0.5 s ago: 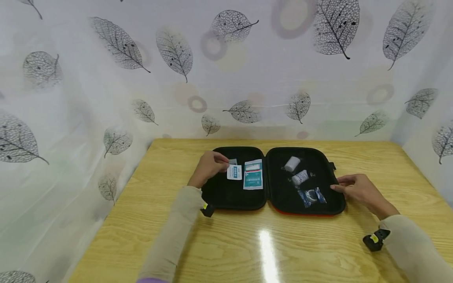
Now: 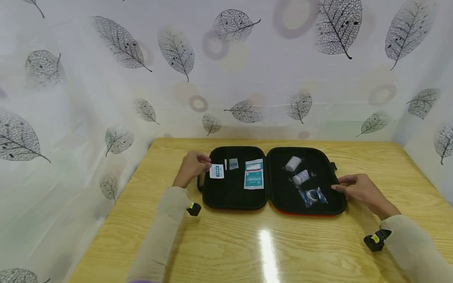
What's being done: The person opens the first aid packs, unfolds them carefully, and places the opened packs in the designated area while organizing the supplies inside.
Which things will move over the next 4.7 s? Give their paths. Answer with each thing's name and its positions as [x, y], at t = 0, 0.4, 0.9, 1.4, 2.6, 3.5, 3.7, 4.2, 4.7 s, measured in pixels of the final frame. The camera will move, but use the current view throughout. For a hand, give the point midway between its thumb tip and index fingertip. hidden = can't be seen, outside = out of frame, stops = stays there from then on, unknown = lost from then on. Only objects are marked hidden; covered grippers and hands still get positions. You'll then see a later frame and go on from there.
small white and blue wipe packet: [217, 171] [218, 174] [227, 176] [233, 177] stops
large teal and white first aid packet: [254, 175] [254, 175] [254, 175] [254, 175] [254, 175] [254, 173] [253, 173] [247, 169] [226, 168]
left hand: [210, 164] [212, 166] [220, 169] [225, 170] [244, 167] [244, 165] [246, 165] [240, 160] [218, 158]

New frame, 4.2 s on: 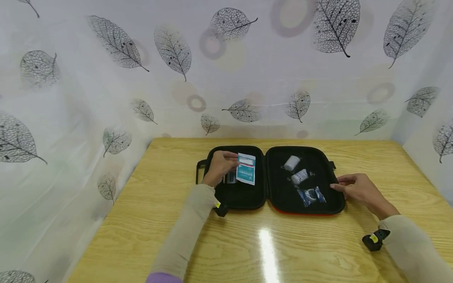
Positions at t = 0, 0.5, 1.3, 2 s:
large teal and white first aid packet: [246, 169] [224, 167] [213, 176] [216, 180]
left hand: [239, 160] [216, 158] [205, 168] [209, 172]

